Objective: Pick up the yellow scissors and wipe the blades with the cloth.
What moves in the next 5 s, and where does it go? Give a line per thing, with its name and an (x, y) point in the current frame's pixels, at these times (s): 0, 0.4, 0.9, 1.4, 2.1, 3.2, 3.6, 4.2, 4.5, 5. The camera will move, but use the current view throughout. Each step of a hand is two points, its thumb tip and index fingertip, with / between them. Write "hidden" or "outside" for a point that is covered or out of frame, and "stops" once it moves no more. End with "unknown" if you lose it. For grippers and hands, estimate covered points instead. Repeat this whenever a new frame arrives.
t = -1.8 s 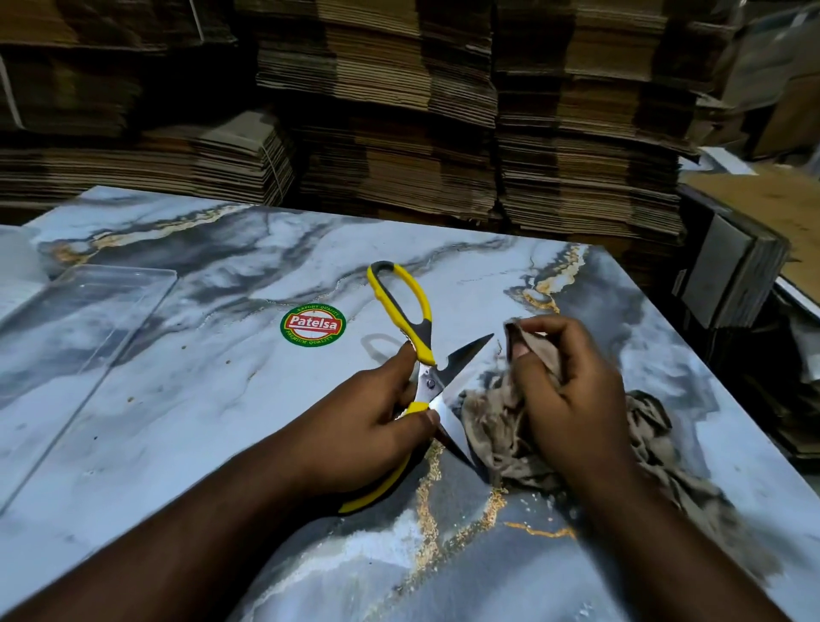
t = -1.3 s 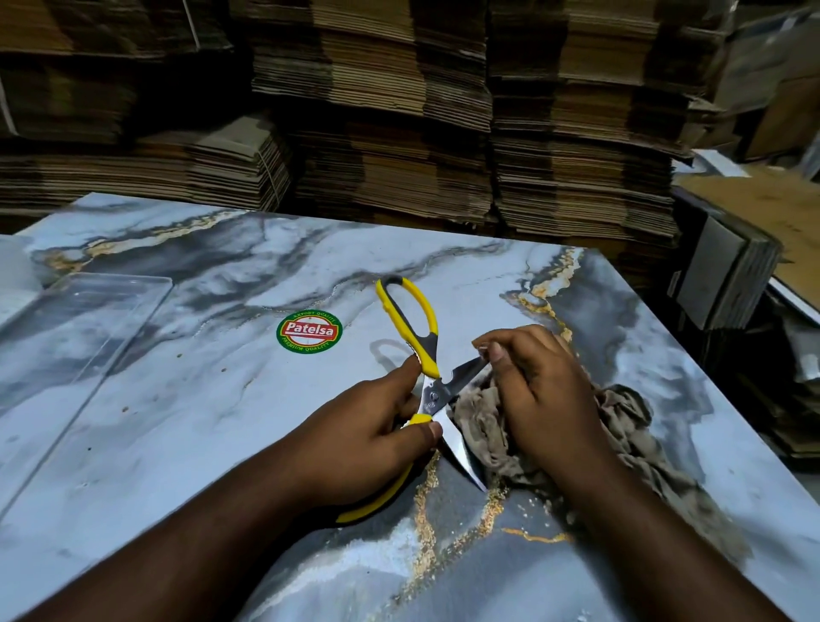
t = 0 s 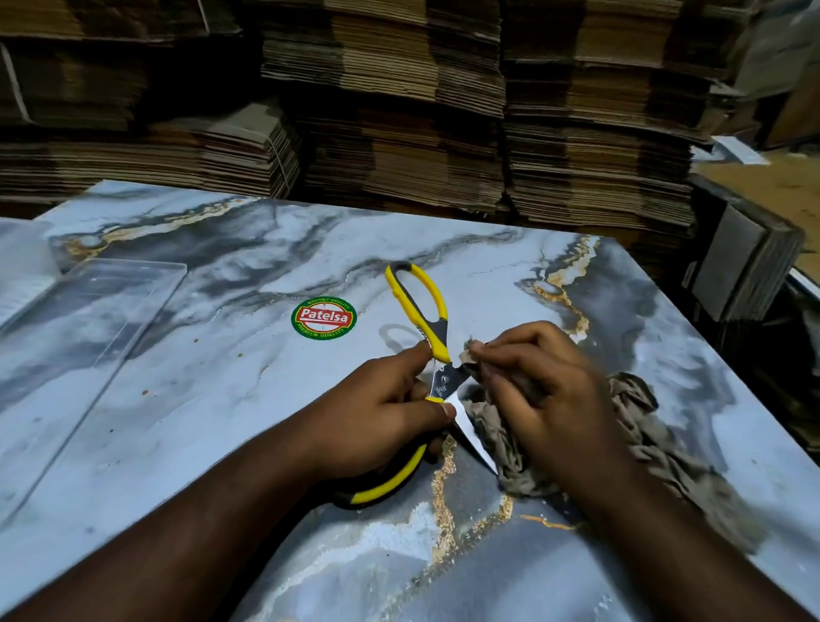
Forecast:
yellow-handled scissors: (446, 380) (449, 380) (443, 370) (445, 366) (444, 369) (437, 357) (430, 350) (410, 329) (426, 341) (431, 338)
gray-brown cloth: (615, 439) (619, 446) (615, 432) (622, 435) (608, 427) (613, 441) (614, 442) (625, 434) (591, 435) (606, 437)
left hand: (449, 406)/(460, 379) (465, 405)/(460, 365) (455, 398)/(464, 323) (458, 399)/(461, 324) (452, 397)/(462, 322) (427, 356)/(448, 343) (422, 345)/(442, 357) (399, 330)/(420, 333) (419, 341)/(436, 335) (423, 341)/(438, 301)
right hand: (490, 365)/(478, 346) (525, 351)/(514, 334) (489, 374)/(473, 349) (468, 378)/(455, 360) (509, 330)/(509, 332) (478, 415)/(465, 407) (478, 399)/(456, 380) (508, 385)/(510, 402) (481, 369)/(472, 348) (490, 350)/(483, 347)

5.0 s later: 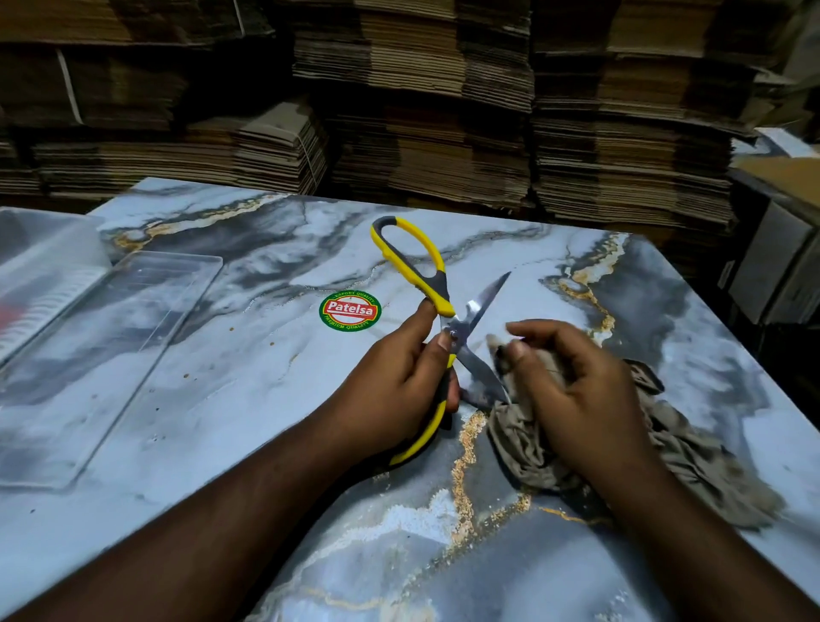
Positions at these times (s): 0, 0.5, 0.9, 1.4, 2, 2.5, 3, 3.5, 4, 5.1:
yellow-handled scissors: (454, 331) (422, 308) (429, 321) (455, 337) (453, 341) (455, 343) (466, 354) (467, 352) (457, 348) (428, 316)
gray-brown cloth: (628, 433) (640, 438) (634, 436) (611, 425) (622, 429) (620, 425) (627, 419) (631, 411) (624, 414) (662, 409)
left hand: (446, 334)/(462, 295) (416, 309)/(435, 272) (422, 322)/(437, 291) (447, 334)/(464, 291) (450, 376)/(467, 290) (459, 376)/(476, 290) (461, 386)/(488, 311) (468, 375)/(492, 318) (465, 377)/(483, 328) (438, 337)/(454, 307)
right hand: (512, 345)/(505, 341) (520, 355)/(514, 363) (492, 380)/(493, 378) (480, 354)/(478, 351) (493, 382)/(480, 374) (496, 366)/(481, 357) (528, 329)/(509, 310) (575, 322)/(580, 292) (501, 364)/(478, 335) (541, 386)/(534, 394)

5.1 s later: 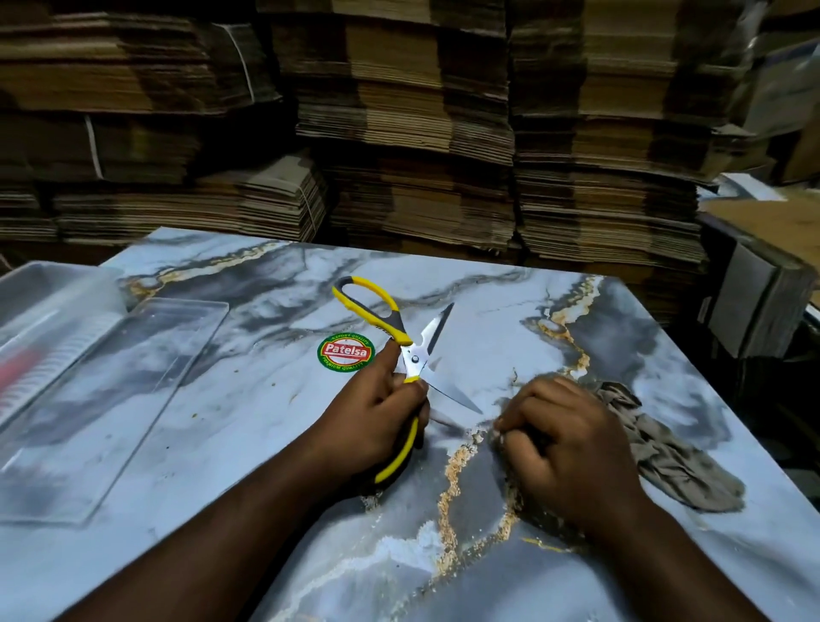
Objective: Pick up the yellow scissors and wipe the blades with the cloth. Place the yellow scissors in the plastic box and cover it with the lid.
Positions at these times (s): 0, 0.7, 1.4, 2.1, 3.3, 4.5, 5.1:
yellow-handled scissors: (415, 359) (449, 343) (490, 480) hidden outside hidden hidden
gray-brown cloth: (628, 442) (584, 403) stops
clear plastic lid: (113, 395) (113, 395) (113, 395) (113, 395) (113, 395) (119, 382) outside
left hand: (424, 378)/(438, 351) (439, 317)/(430, 326) (393, 403)/(427, 413) (396, 416)/(375, 406) (25, 327)/(26, 316) outside/(6, 325) outside
right hand: (517, 422)/(511, 430) (466, 375)/(451, 398) (460, 397)/(450, 410) (371, 476)/(377, 456) (334, 535)/(325, 515) (51, 494)/(81, 479) outside

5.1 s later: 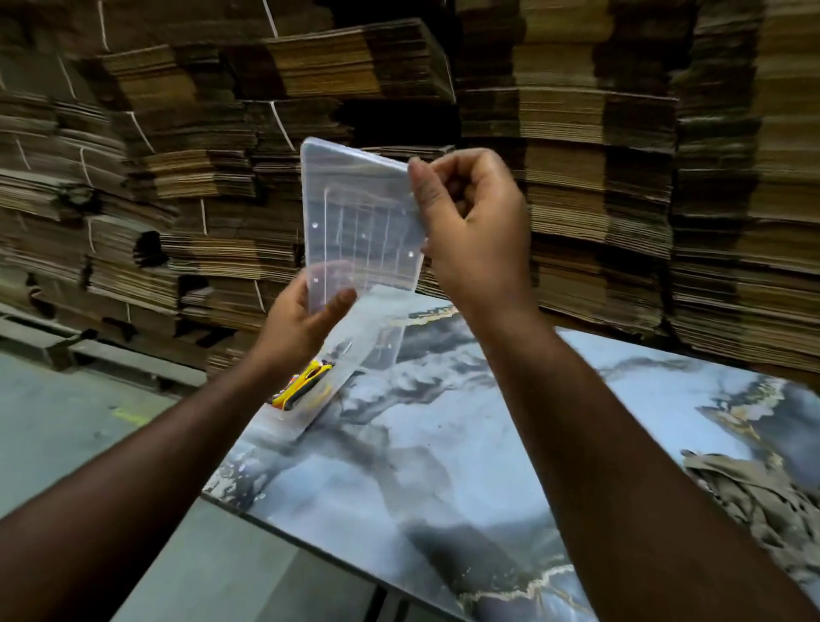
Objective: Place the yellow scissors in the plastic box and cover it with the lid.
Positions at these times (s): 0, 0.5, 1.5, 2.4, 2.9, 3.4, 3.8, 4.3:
clear plastic lid: (363, 244) (311, 330) (324, 366) (330, 372) (325, 376) (323, 375) (334, 375) (332, 377)
left hand: (357, 291)/(350, 274) (290, 311)/(287, 326) (308, 339)/(305, 355) (341, 325)/(343, 308) (345, 324)/(347, 307) (343, 316)/(339, 311) (351, 346)/(351, 321) (356, 339)/(352, 329)
right hand: (418, 163)/(428, 177) (307, 369)/(331, 358) (299, 396)/(355, 363) (313, 399)/(366, 363) (355, 332)/(389, 308) (357, 336)/(394, 316) (306, 403)/(345, 362) (332, 379)/(357, 353)

